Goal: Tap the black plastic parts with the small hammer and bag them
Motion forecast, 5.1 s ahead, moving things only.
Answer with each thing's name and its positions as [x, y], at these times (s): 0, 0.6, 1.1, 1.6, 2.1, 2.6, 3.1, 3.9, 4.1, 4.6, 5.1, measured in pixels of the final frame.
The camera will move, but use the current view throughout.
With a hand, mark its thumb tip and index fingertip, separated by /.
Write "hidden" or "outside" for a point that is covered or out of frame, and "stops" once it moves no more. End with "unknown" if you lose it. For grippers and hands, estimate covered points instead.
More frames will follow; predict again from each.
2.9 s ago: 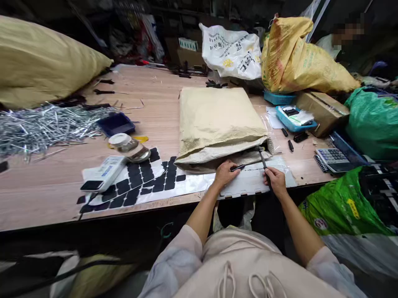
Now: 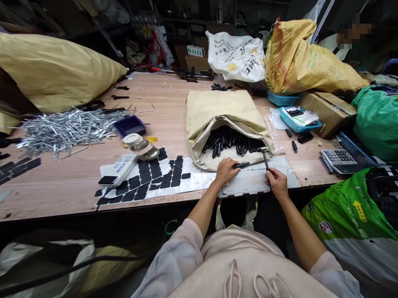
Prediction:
small hammer: [267, 168] [259, 170] [257, 169] [262, 167] [262, 167] [262, 167] [262, 168] [252, 169] [253, 167] [259, 166] [259, 168]
black plastic part: hidden hidden hidden hidden hidden [216, 150] [237, 162] [236, 162] [237, 161] [237, 161] [241, 204]
left hand: [239, 169]/[239, 164] [239, 166]/[239, 163] [239, 166]/[239, 163] [239, 166]/[239, 164] [243, 213]/[244, 207] [215, 154]/[213, 153] [234, 165]/[235, 162] [236, 164]/[236, 160] [236, 164]/[236, 160] [236, 164]/[236, 160] [241, 208]/[244, 202]
right hand: [267, 171]/[266, 170] [262, 177]/[261, 173] [259, 175]/[257, 171] [262, 169]/[261, 169] [262, 169]/[261, 169] [262, 168]/[260, 170] [261, 169]/[260, 169] [255, 174]/[253, 171] [255, 173]/[253, 170] [258, 168]/[258, 167] [257, 168]/[257, 168]

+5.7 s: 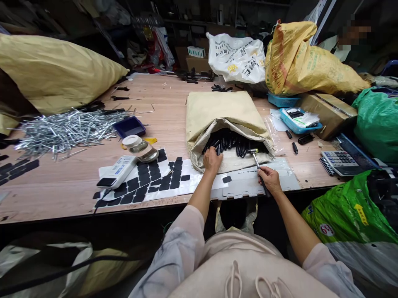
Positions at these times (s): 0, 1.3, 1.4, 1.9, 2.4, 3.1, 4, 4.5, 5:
small hammer: [259, 170] [251, 172] [251, 172] [253, 170] [259, 170] [260, 170] [255, 170] [249, 172] [258, 170]
black plastic part: hidden [237, 163] [237, 163] [237, 163] [246, 179] hidden hidden hidden hidden
left hand: [220, 153]/[216, 150] [234, 166]/[233, 156] [234, 166]/[233, 156] [234, 166]/[234, 156] [243, 181]/[246, 178] [246, 149]/[241, 149] [237, 166]/[236, 163] [236, 165]/[236, 162] [238, 166]/[237, 165]
right hand: [257, 169]/[257, 170] [253, 178]/[250, 174] [253, 178]/[251, 174] [254, 175]/[253, 172] [258, 170]/[257, 170] [259, 170]/[258, 170] [256, 177]/[254, 173] [251, 179]/[250, 175] [257, 173]/[257, 171]

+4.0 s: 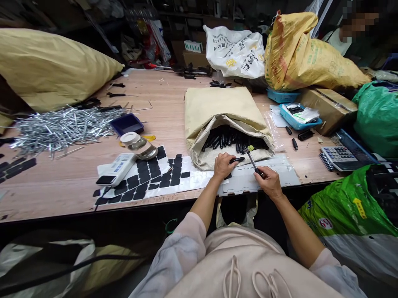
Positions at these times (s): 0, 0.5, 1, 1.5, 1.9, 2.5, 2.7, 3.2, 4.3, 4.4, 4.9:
black plastic part: [236, 160] [235, 159] [237, 161] [241, 193] hidden hidden hidden hidden hidden hidden hidden
black plastic part: hidden hidden hidden hidden hidden [237, 161] [237, 160] [236, 160] [244, 199] hidden hidden
left hand: [237, 162]/[237, 159] [237, 162]/[236, 158] [238, 163]/[237, 162] [246, 194]/[242, 191] [237, 146]/[236, 148] [235, 163]/[236, 159] [236, 163]/[236, 158] [236, 163]/[236, 159] [242, 203]/[244, 198] [242, 206]/[243, 200] [226, 138]/[222, 139]

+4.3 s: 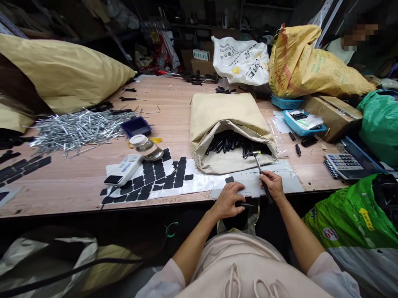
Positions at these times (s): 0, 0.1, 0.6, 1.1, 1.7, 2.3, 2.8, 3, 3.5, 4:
black plastic part: hidden hidden hidden [234, 159] [240, 164] [239, 164] [244, 179] [245, 203] hidden hidden
black plastic part: hidden hidden hidden hidden hidden hidden hidden hidden [225, 151] [233, 160]
left hand: [244, 208]/[245, 203] [244, 211]/[245, 205] [230, 142]/[226, 143] [233, 162]/[232, 160] [239, 167]/[239, 164] [239, 167]/[239, 164] [244, 182]/[243, 179] [247, 207]/[247, 201] [229, 155]/[227, 155] [233, 164]/[232, 161]
right hand: [260, 174]/[260, 173] [259, 175]/[259, 173] [258, 175]/[258, 173] [259, 175]/[258, 174] [257, 178]/[255, 174] [253, 180]/[252, 177] [260, 174]/[260, 172] stops

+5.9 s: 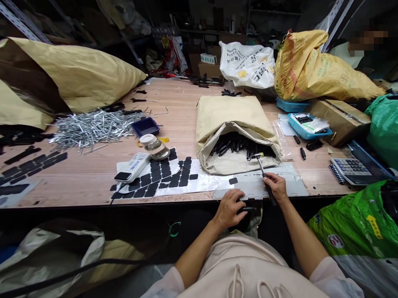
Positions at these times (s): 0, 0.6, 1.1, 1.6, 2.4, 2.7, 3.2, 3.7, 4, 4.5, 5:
small hammer: [264, 174] [262, 175] [261, 174] [263, 175] [261, 177] [257, 178] [265, 176] stops
black plastic part: hidden hidden [223, 151] [246, 166] [246, 167] [244, 166] [246, 169] hidden hidden hidden hidden
left hand: [246, 211]/[247, 207] [242, 180]/[242, 177] [225, 155]/[223, 154] [246, 170]/[245, 166] [246, 170]/[245, 167] [247, 169]/[245, 167] [248, 171]/[246, 171] [247, 224]/[246, 213] [247, 191]/[243, 192] [227, 152]/[226, 151] [243, 171]/[243, 167]
right hand: [264, 177]/[263, 175] [261, 178]/[261, 176] [261, 178]/[260, 175] [262, 178]/[261, 175] [263, 184]/[260, 180] [260, 185]/[258, 181] [266, 179]/[265, 176] [265, 180]/[264, 177] stops

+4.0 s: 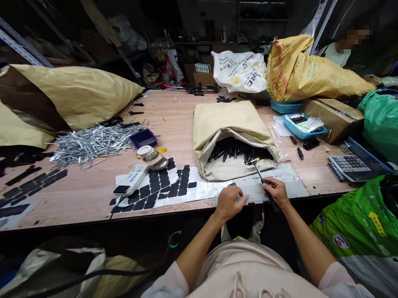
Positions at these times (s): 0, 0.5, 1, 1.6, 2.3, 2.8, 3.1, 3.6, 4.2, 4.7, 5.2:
black plastic part: hidden hidden [241, 172] [241, 172] [242, 172] [241, 175] [252, 214] hidden hidden hidden hidden
left hand: [246, 196]/[243, 197] [225, 158]/[224, 157] [242, 175]/[242, 172] [242, 175]/[242, 172] [242, 175]/[242, 172] [243, 178]/[243, 174] [249, 217]/[250, 210] [227, 160]/[225, 156] [220, 156]/[219, 155] [241, 174]/[241, 171] [241, 173]/[242, 169]

